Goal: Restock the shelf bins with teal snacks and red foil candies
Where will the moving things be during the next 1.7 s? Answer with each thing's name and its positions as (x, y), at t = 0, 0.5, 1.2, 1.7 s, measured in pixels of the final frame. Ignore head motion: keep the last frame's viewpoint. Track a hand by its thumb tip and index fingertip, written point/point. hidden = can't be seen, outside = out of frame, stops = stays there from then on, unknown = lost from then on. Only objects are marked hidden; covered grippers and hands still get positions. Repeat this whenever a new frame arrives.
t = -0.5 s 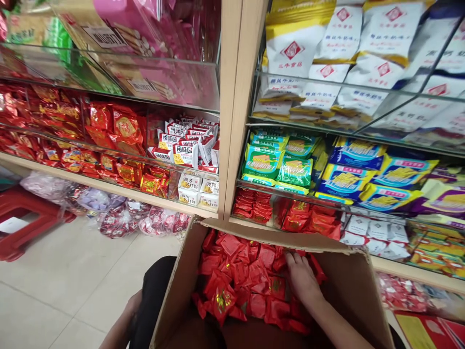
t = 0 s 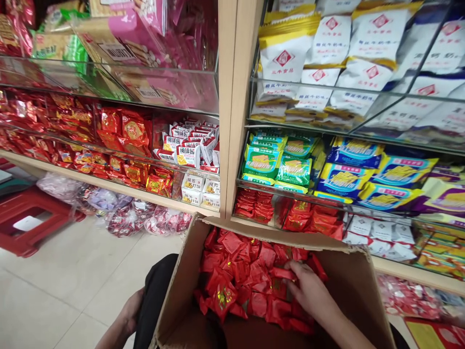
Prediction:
red foil candy packet: (283, 274) (285, 275) (280, 281) (275, 294)
left hand: (155, 291)/(156, 295) (144, 274)/(145, 274) (281, 296)/(269, 269) (266, 298)/(262, 288)
right hand: (290, 278)/(284, 273) (294, 281)/(291, 276) (300, 287)/(292, 270) (287, 304)/(281, 292)

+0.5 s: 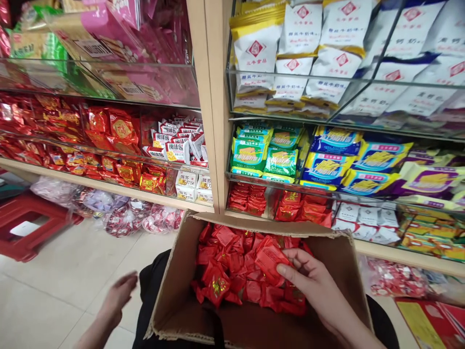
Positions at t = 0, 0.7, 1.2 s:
red foil candy packet: (271, 262) (264, 267) (261, 279)
left hand: (140, 271)/(141, 271) (263, 279)/(255, 256) (252, 283)/(250, 274)
right hand: (279, 266)/(277, 262) (283, 271)/(277, 256) (271, 287)/(267, 277)

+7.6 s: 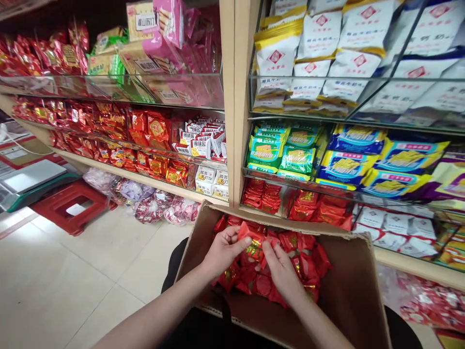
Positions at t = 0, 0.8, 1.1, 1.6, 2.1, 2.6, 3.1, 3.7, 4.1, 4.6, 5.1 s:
red foil candy packet: (251, 243) (262, 246) (278, 207) hidden hidden hidden hidden hidden hidden hidden hidden
red foil candy packet: hidden hidden hidden hidden hidden hidden hidden hidden hidden (262, 254) (274, 254)
left hand: (250, 237)/(252, 234) (259, 257)/(260, 234) (220, 200)/(222, 195) (215, 198)/(215, 208) (214, 198)/(215, 207) (214, 198)/(215, 207) (213, 198)/(215, 207) (225, 216)/(235, 212) (240, 251)/(255, 252) (256, 250)/(256, 237) (266, 234)/(270, 245)
right hand: (265, 240)/(255, 243) (263, 258)/(255, 246) (284, 207)/(283, 202) unknown

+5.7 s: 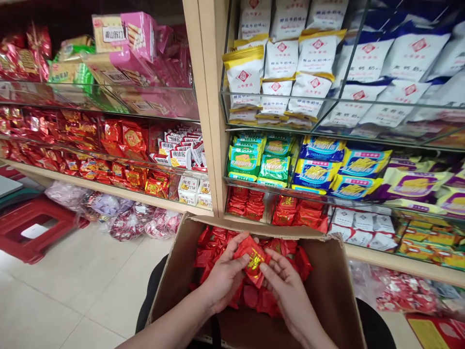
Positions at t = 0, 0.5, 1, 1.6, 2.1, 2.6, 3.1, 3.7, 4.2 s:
red foil candy packet: (253, 259) (256, 258) (258, 224) hidden hidden hidden hidden hidden hidden
left hand: (249, 256)/(247, 234) (255, 272)/(252, 253) (220, 228)/(225, 222) (199, 211)/(200, 219) (198, 211)/(200, 219) (198, 212)/(200, 219) (199, 213)/(200, 219) (230, 251)/(234, 252) (234, 247)/(236, 258)
right hand: (264, 265)/(266, 251) (259, 265)/(260, 251) (264, 232)/(263, 224) (242, 193)/(244, 193) (237, 186)/(238, 183) (242, 206)/(245, 200) (236, 260)/(228, 247) (245, 260)/(244, 255) (258, 251)/(248, 253)

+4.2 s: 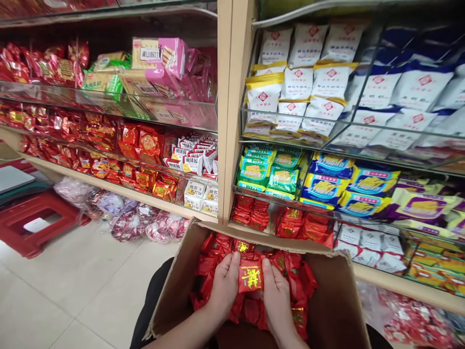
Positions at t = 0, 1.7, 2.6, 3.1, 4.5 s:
red foil candy packet: hidden hidden (235, 288) (254, 271) (250, 264)
left hand: (241, 255)/(242, 266) (205, 216)/(205, 225) (206, 216)/(206, 224) (237, 257)/(242, 257) (247, 253)/(248, 241)
right hand: (265, 262)/(254, 262) (242, 202)/(243, 203) (237, 299)/(233, 285) (257, 276)/(258, 266) (264, 279)/(268, 269)

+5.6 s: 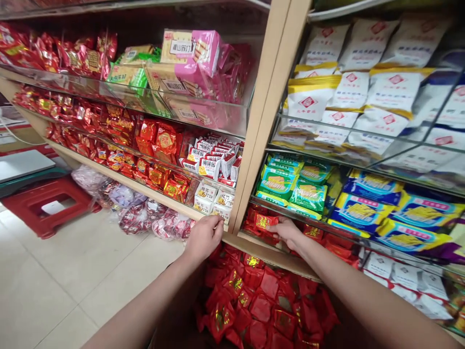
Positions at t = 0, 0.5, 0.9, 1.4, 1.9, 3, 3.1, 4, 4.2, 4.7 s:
red foil candy packet: hidden hidden hidden hidden (218, 303) (285, 303) (290, 305) (253, 222) stops
left hand: (222, 223)/(224, 225) (220, 224)/(222, 229) (219, 224)/(221, 228) (219, 223)/(220, 229) (219, 223)/(222, 225) (264, 290)/(265, 297) (264, 291)/(263, 284) (221, 229)/(219, 236) stops

